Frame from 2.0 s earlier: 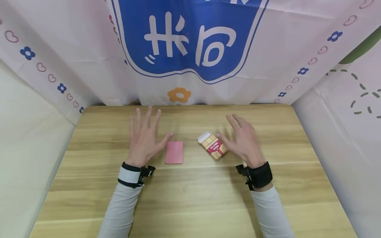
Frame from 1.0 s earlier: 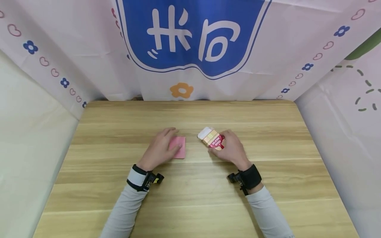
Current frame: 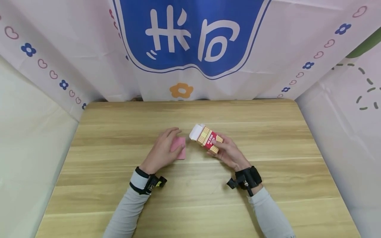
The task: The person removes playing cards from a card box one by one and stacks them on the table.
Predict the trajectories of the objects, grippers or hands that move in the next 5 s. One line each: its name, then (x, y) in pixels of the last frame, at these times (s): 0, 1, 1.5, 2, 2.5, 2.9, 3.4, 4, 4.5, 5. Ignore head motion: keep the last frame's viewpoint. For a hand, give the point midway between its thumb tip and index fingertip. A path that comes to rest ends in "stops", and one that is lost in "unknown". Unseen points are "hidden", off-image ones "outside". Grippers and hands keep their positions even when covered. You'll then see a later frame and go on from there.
pink-backed playing card: hidden hidden hidden (200, 135) (185, 130) (172, 136) (175, 145) (176, 148) (176, 148) (178, 154)
left hand: (177, 138) (190, 135) (193, 138) (189, 134) (172, 126) (165, 125) (170, 134) (171, 137) (171, 138) (183, 130)

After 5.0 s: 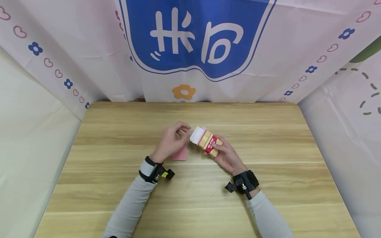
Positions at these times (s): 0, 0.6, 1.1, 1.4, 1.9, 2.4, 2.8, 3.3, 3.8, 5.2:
pink-backed playing card: hidden hidden (202, 137) (199, 135) (181, 128) (177, 140) (179, 147) (178, 148) (178, 149) (179, 154)
left hand: (185, 131) (195, 141) (193, 140) (186, 135) (168, 121) (168, 128) (170, 136) (169, 138) (170, 139) (189, 134)

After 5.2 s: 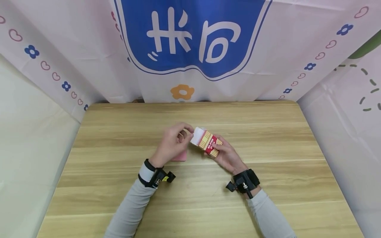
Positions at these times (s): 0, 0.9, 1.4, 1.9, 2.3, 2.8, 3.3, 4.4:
pink-backed playing card: hidden hidden (201, 137) (197, 135) (187, 131) (177, 143) (177, 150) (177, 150)
left hand: (188, 134) (195, 139) (192, 138) (182, 133) (172, 126) (170, 131) (172, 138) (172, 139)

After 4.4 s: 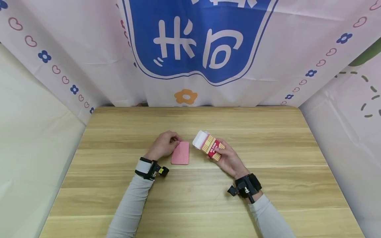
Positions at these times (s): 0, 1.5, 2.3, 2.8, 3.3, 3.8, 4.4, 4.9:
pink-backed playing card: hidden hidden hidden (201, 141) (196, 138) (187, 135) (181, 148) (181, 151)
left hand: (175, 142) (195, 138) (197, 142) (190, 140) (183, 136) (176, 127) (173, 137) (174, 140)

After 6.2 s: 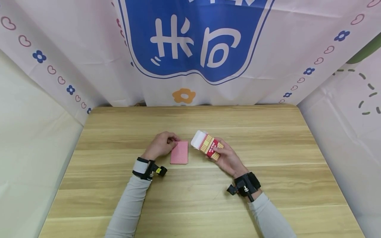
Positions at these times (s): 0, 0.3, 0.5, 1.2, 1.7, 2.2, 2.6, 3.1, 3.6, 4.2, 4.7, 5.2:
pink-backed playing card: hidden hidden hidden hidden hidden hidden (201, 140) (195, 137) (187, 133) (180, 147) (180, 151) (179, 152)
left hand: (173, 142) (173, 142) (173, 141) (191, 138) (195, 144) (194, 144) (190, 141) (180, 134) (173, 126) (170, 136) (171, 141) (171, 141)

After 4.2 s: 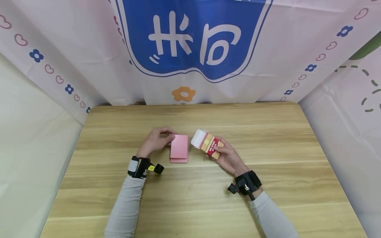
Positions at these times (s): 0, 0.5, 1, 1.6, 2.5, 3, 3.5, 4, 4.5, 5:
pink-backed playing card: (179, 147) (180, 150) (179, 151) (179, 152) (181, 158) stops
pink-backed playing card: hidden hidden hidden hidden hidden hidden (202, 141) (199, 138) (193, 133) (178, 139)
left hand: (170, 135) (171, 140) (170, 140) (171, 141) (189, 136) (194, 141) (193, 141) (185, 137) (177, 130) (169, 128)

